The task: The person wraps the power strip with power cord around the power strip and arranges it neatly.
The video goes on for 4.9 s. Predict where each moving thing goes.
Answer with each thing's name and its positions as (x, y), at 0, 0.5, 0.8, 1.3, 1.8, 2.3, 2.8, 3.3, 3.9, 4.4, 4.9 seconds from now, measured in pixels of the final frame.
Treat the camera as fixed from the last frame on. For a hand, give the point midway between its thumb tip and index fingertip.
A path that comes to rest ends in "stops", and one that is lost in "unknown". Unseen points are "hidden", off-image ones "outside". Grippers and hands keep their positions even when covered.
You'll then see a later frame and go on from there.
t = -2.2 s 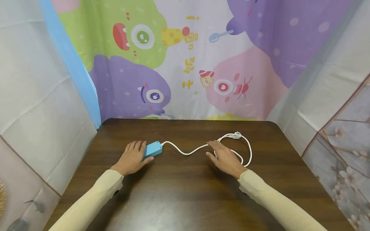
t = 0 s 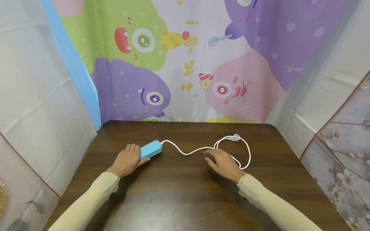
blue power strip with white cord: (147, 151) (153, 153) (157, 155) (163, 157) (168, 157) (171, 158) (174, 159) (174, 157) (177, 161) (182, 171) (182, 181)
left hand: (144, 153) (150, 155) (153, 157) (159, 159) (165, 159) (168, 160) (171, 161) (171, 157) (174, 158) (179, 166) (181, 176)
right hand: (202, 154) (200, 156) (198, 156) (196, 156) (198, 157) (206, 158) (207, 155) (198, 158) (192, 166) (194, 169) (188, 167)

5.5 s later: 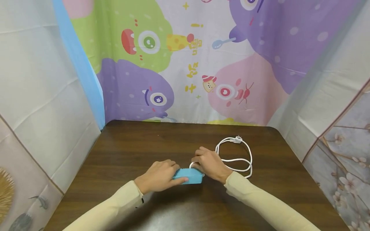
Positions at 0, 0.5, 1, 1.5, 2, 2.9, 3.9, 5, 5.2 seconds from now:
blue power strip with white cord: (185, 176) (182, 167) (178, 161) (176, 156) (179, 159) (183, 168) (185, 182) (184, 171) (181, 168)
left hand: (181, 173) (177, 165) (174, 161) (171, 155) (176, 156) (179, 165) (183, 177) (180, 170) (177, 167)
right hand: (189, 162) (187, 158) (189, 159) (195, 161) (196, 162) (199, 165) (192, 168) (187, 160) (186, 158)

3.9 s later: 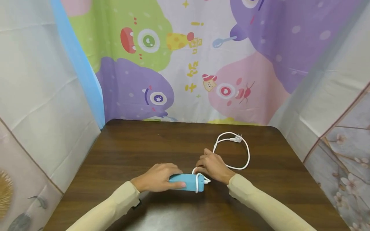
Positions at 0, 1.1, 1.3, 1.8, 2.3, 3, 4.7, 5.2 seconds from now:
blue power strip with white cord: (184, 182) (183, 171) (181, 168) (178, 163) (176, 160) (178, 159) (184, 171) (184, 175)
left hand: (183, 177) (180, 170) (177, 167) (172, 164) (170, 161) (174, 159) (183, 167) (183, 171)
right hand: (192, 168) (187, 159) (186, 158) (187, 159) (188, 163) (190, 167) stops

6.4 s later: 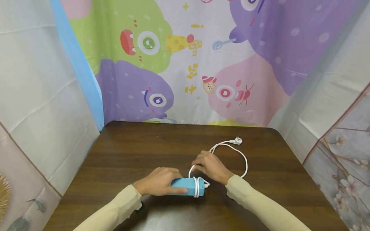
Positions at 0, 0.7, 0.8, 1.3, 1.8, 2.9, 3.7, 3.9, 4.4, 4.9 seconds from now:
blue power strip with white cord: (186, 186) (184, 176) (182, 173) (180, 169) (180, 166) (178, 161) (177, 159) (178, 161) (182, 167) (183, 173)
left hand: (183, 184) (180, 174) (179, 172) (175, 169) (175, 168) (174, 162) (174, 157) (175, 159) (180, 163) (182, 168)
right hand: (191, 164) (188, 162) (188, 160) (189, 160) (192, 163) (189, 166) (190, 169) (190, 171) (190, 172) (193, 172)

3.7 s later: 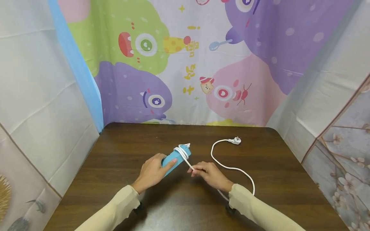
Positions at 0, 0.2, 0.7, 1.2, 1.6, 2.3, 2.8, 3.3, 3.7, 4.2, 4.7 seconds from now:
blue power strip with white cord: (175, 158) (177, 161) (180, 167) (182, 173) (182, 177) (184, 187) (185, 187) (184, 179) (182, 171) (180, 167) (177, 161)
left hand: (172, 157) (174, 159) (178, 163) (180, 168) (181, 173) (183, 183) (182, 184) (182, 177) (179, 171) (176, 168) (172, 163)
right hand: (188, 169) (188, 170) (189, 172) (191, 172) (194, 171) (189, 173) (186, 172) (184, 166) (185, 161) (186, 161) (187, 165)

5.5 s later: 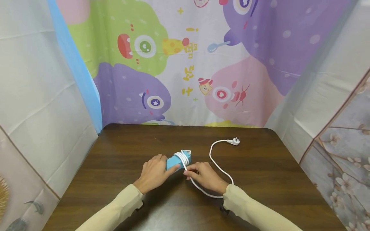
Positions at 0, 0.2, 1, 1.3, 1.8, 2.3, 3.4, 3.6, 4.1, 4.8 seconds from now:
blue power strip with white cord: (176, 162) (176, 162) (178, 165) (181, 170) (183, 181) (184, 189) (184, 182) (183, 178) (180, 171) (173, 160)
left hand: (171, 164) (171, 164) (176, 161) (178, 165) (183, 177) (182, 185) (180, 181) (179, 177) (176, 170) (168, 162)
right hand: (184, 171) (183, 171) (186, 174) (185, 173) (189, 171) (187, 171) (184, 168) (183, 166) (184, 161) (184, 161)

